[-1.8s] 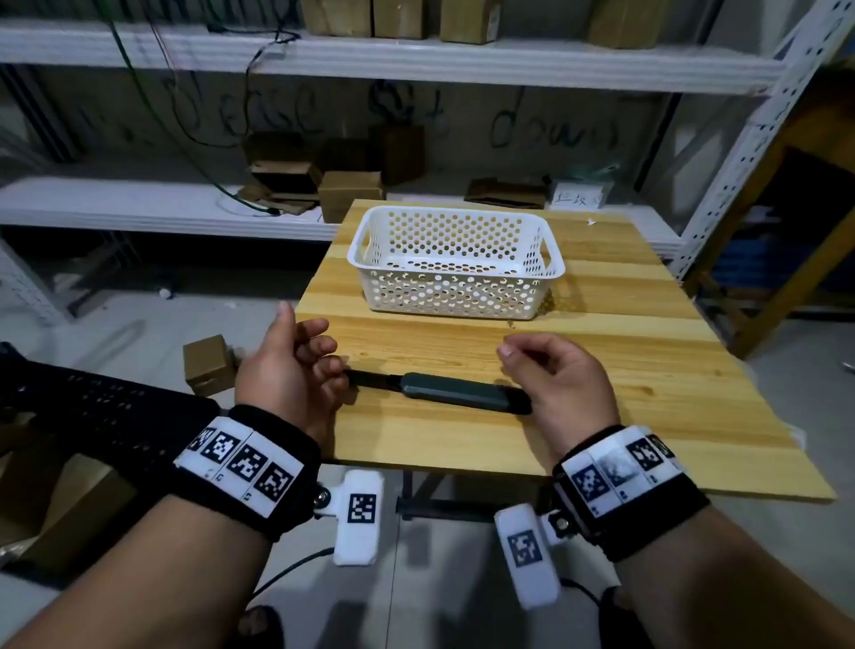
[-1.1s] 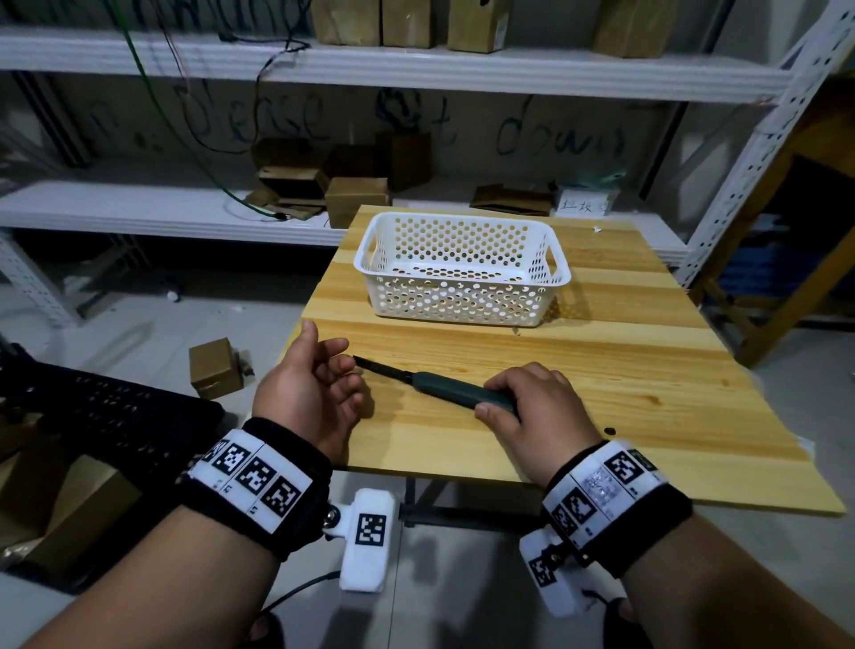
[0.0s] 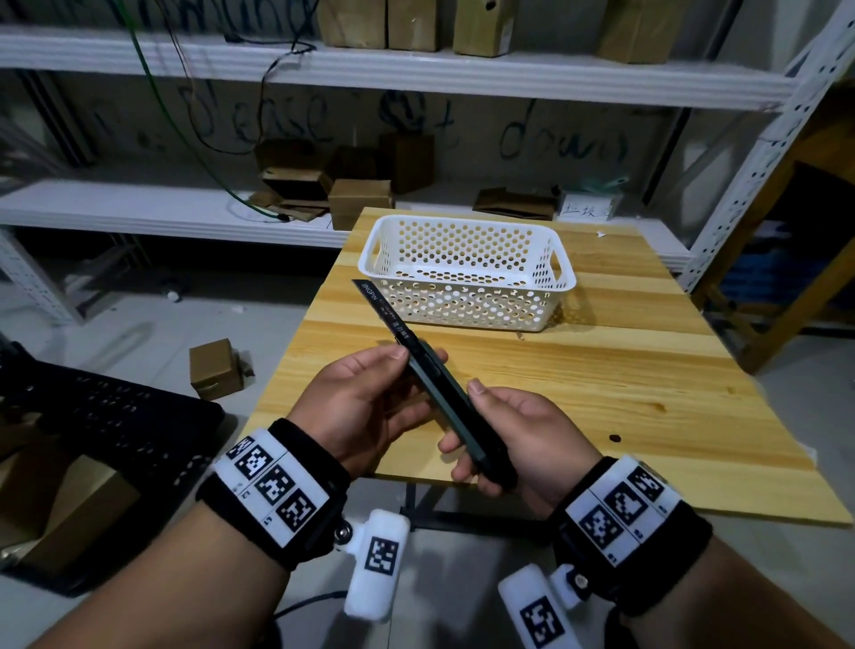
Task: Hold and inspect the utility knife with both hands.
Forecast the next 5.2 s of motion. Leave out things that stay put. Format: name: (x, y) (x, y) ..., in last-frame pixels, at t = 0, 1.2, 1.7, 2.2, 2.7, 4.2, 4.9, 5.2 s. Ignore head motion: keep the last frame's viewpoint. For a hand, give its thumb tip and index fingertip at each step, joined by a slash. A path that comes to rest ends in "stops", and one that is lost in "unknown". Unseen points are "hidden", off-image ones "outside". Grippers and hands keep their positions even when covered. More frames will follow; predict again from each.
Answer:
dark green utility knife: (449, 399) (462, 404) (462, 406) (464, 404) (464, 408) (476, 404) (465, 394) (464, 394)
left hand: (403, 358)/(427, 360) (437, 373)/(455, 363) (431, 372)/(452, 363) (431, 367)/(451, 363) (427, 362)/(449, 357) (434, 362)/(449, 354) (424, 359)/(440, 352) (419, 360)/(436, 356)
right hand: (469, 380)/(444, 407) (463, 368)/(464, 440) (464, 375)/(463, 436) (467, 379)/(462, 434) (465, 380)/(453, 434) (476, 376)/(467, 430) stops

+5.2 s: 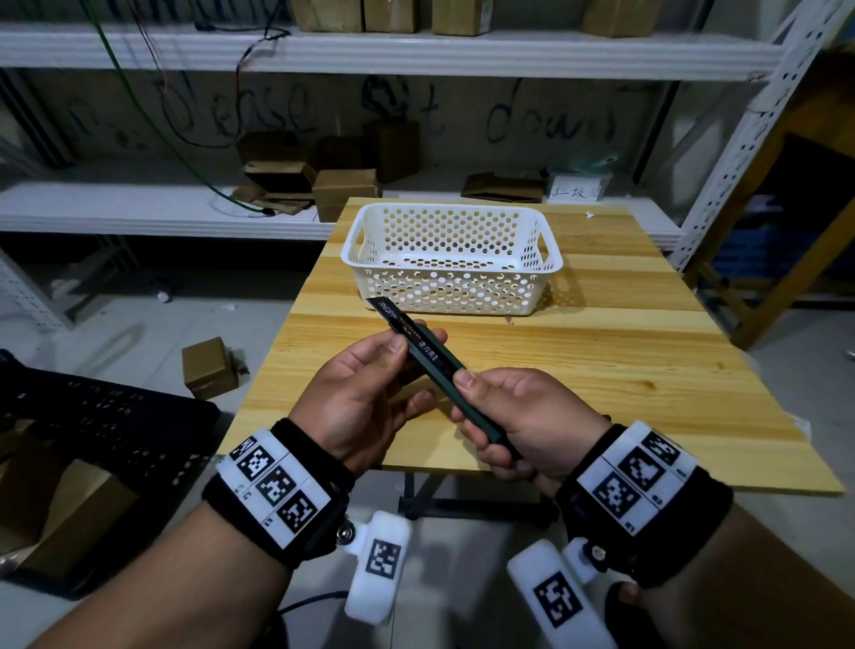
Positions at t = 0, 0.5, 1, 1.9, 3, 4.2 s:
dark green utility knife: (449, 380) (447, 382) (448, 382) (447, 378) (448, 373) (449, 341)
left hand: (402, 348)/(420, 343) (400, 346)/(420, 339) (396, 345)/(417, 339) (399, 341)/(415, 335) (394, 338)/(414, 329) (388, 347)/(386, 329)
right hand: (458, 371)/(457, 413) (457, 378)/(452, 414) (456, 385)/(448, 414) (462, 365)/(467, 404) (466, 382)/(449, 386) (514, 345)/(507, 325)

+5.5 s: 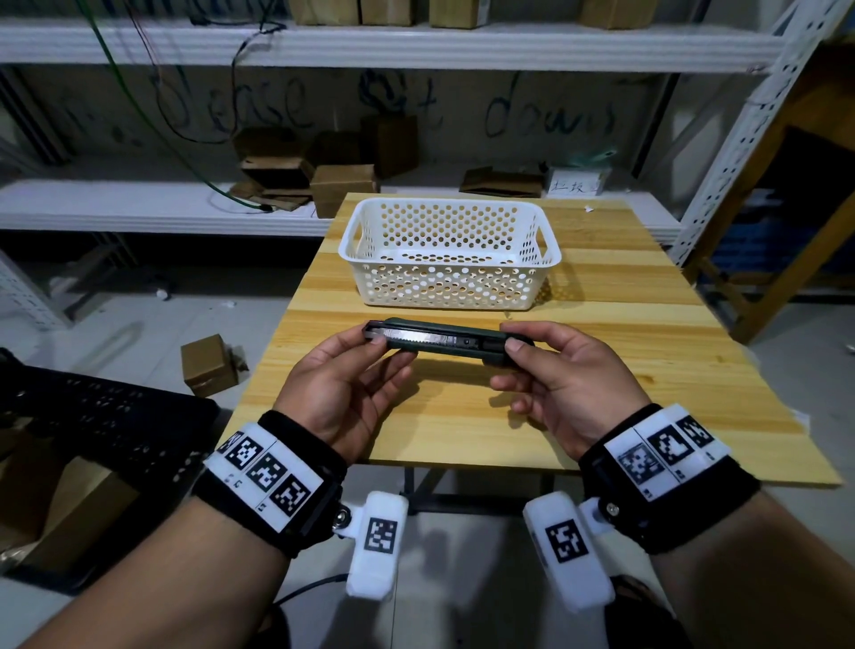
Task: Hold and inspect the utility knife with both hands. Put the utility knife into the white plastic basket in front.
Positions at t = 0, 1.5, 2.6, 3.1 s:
dark green utility knife: (446, 341) (470, 278) (451, 251) (455, 257)
left hand: (386, 344)/(388, 326) (380, 274)/(394, 258) (383, 162)/(374, 236) (383, 147)/(386, 228)
right hand: (505, 343)/(502, 328) (526, 293)/(529, 265) (494, 176)/(502, 240) (500, 170)/(502, 221)

